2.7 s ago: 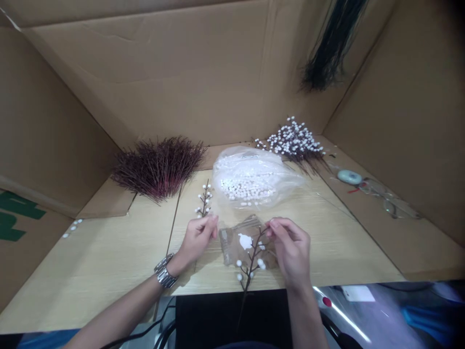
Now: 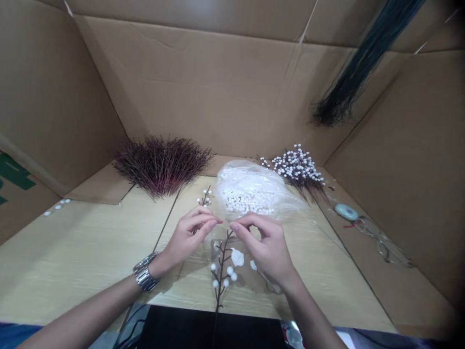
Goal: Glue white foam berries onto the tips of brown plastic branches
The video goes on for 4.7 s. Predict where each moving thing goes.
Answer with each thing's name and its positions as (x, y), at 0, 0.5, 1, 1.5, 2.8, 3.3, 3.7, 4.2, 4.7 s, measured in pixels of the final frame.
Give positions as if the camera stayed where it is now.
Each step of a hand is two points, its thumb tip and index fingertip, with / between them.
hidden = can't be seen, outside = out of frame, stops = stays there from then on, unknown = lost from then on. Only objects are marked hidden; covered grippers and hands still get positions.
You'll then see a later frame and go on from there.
brown plastic branch with white berries: (222, 269) (215, 263) (219, 250) (227, 253) (226, 254) (229, 257) (229, 260) stops
left hand: (216, 221)/(221, 226) (217, 227)/(223, 228) (224, 251)/(227, 238) (232, 254)/(233, 246) (233, 260)/(234, 260) (228, 259)/(238, 235) (234, 262)/(231, 251) (237, 264)/(236, 256) (237, 263)/(236, 258)
right hand: (233, 225)/(234, 235) (231, 210)/(232, 217) (250, 204)/(247, 207) (259, 205)/(255, 210) (255, 212)/(249, 200) (248, 215)/(248, 218) (240, 213)/(242, 218) stops

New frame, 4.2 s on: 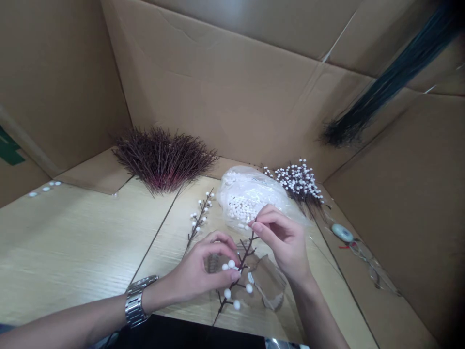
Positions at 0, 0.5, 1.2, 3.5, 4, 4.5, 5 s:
brown plastic branch with white berries: (235, 275) (234, 277) (228, 262) (226, 259) (224, 258) stops
left hand: (241, 278)/(239, 269) (241, 277)/(239, 271) (233, 257)/(231, 259) (235, 252)/(231, 254) stops
right hand: (252, 225)/(253, 230) (251, 225)/(251, 232) (282, 218)/(267, 202) (242, 198)/(243, 194) (247, 200)/(243, 199) (252, 254)/(253, 249) (243, 258)/(246, 249)

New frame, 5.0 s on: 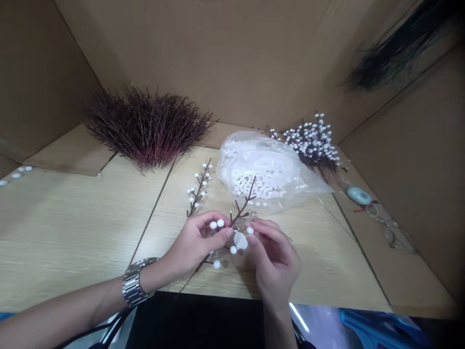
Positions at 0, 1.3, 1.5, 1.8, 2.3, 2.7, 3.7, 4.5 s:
brown plastic branch with white berries: (227, 233) (226, 234) (226, 234) (226, 234) (227, 234) (233, 253) (218, 242) (225, 242)
white foam berry: (250, 231) hidden hidden hidden (239, 231) (237, 235) (229, 247) (233, 255)
left hand: (235, 230)/(230, 230) (234, 233)/(231, 231) (234, 232)/(230, 232) (234, 232)/(231, 232) (234, 232)/(229, 233) (240, 244)/(239, 246) (232, 232)/(223, 236) (237, 242)/(226, 243)
right hand: (248, 235)/(251, 227) (243, 236)/(236, 228) (242, 237)/(235, 228) (241, 237)/(235, 227) (275, 221)/(272, 210) (272, 202)/(275, 204) (253, 193)/(253, 199) (233, 174)/(232, 179)

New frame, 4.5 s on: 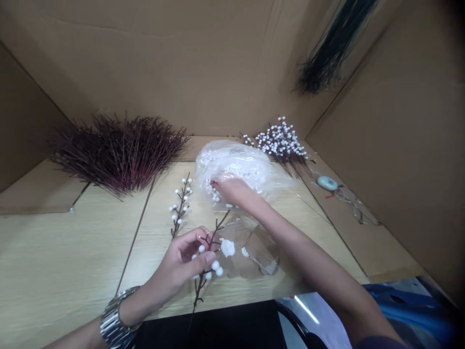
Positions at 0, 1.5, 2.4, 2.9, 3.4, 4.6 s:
brown plastic branch with white berries: (207, 254) (210, 256) (209, 253) (211, 258) (208, 253) (216, 272)
white foam berry: hidden (225, 249) (223, 246) (222, 249) (221, 245) (213, 261)
left hand: (217, 251)/(208, 255) (221, 253)/(211, 257) (221, 249)/(211, 255) (223, 255)/(216, 255) (219, 249)/(213, 253) (226, 273)/(227, 268)
right hand: (213, 184)/(213, 189) (228, 250)/(220, 242) (226, 248)/(220, 240) (222, 188)/(216, 191) unknown

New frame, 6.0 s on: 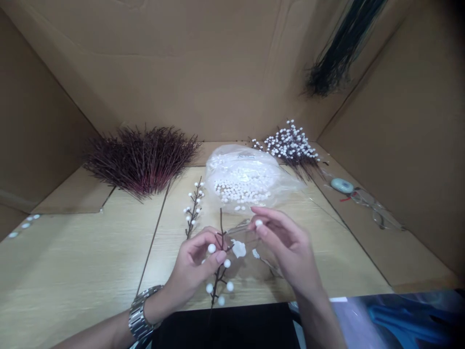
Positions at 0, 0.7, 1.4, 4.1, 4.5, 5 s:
brown plastic branch with white berries: (221, 260) (222, 259) (221, 258) (211, 249) (211, 248) (215, 244)
white foam berry: (211, 248) (213, 248) (213, 248) (202, 243) (203, 240) (207, 240)
white foam berry: (259, 224) (239, 241) (238, 243) (224, 240) (223, 237) (227, 237)
left hand: (227, 251)/(222, 256) (227, 253)/(227, 257) (227, 252)/(225, 256) (215, 249)/(211, 249) (214, 246)/(210, 246) (218, 241)/(213, 248)
right hand: (255, 225)/(251, 213) (241, 242)/(236, 238) (238, 245)/(239, 241) unknown

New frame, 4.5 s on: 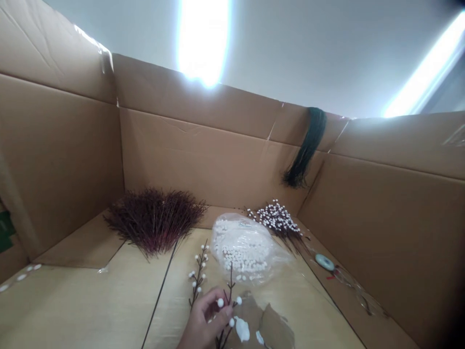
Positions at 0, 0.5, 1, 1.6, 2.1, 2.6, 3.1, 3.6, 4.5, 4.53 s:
brown plastic branch with white berries: (227, 312) (228, 312) (227, 312) (226, 310) (227, 317) (228, 316) (227, 315) (228, 316) (246, 321) (247, 322)
left hand: (233, 306)/(223, 314) (233, 305)/(224, 319) (230, 304)/(221, 317) (232, 300)/(224, 313) (235, 305)/(226, 315) (235, 305)/(227, 317) (234, 305)/(227, 314) (234, 304)/(227, 316) (227, 296)/(240, 309) (223, 293)/(239, 306)

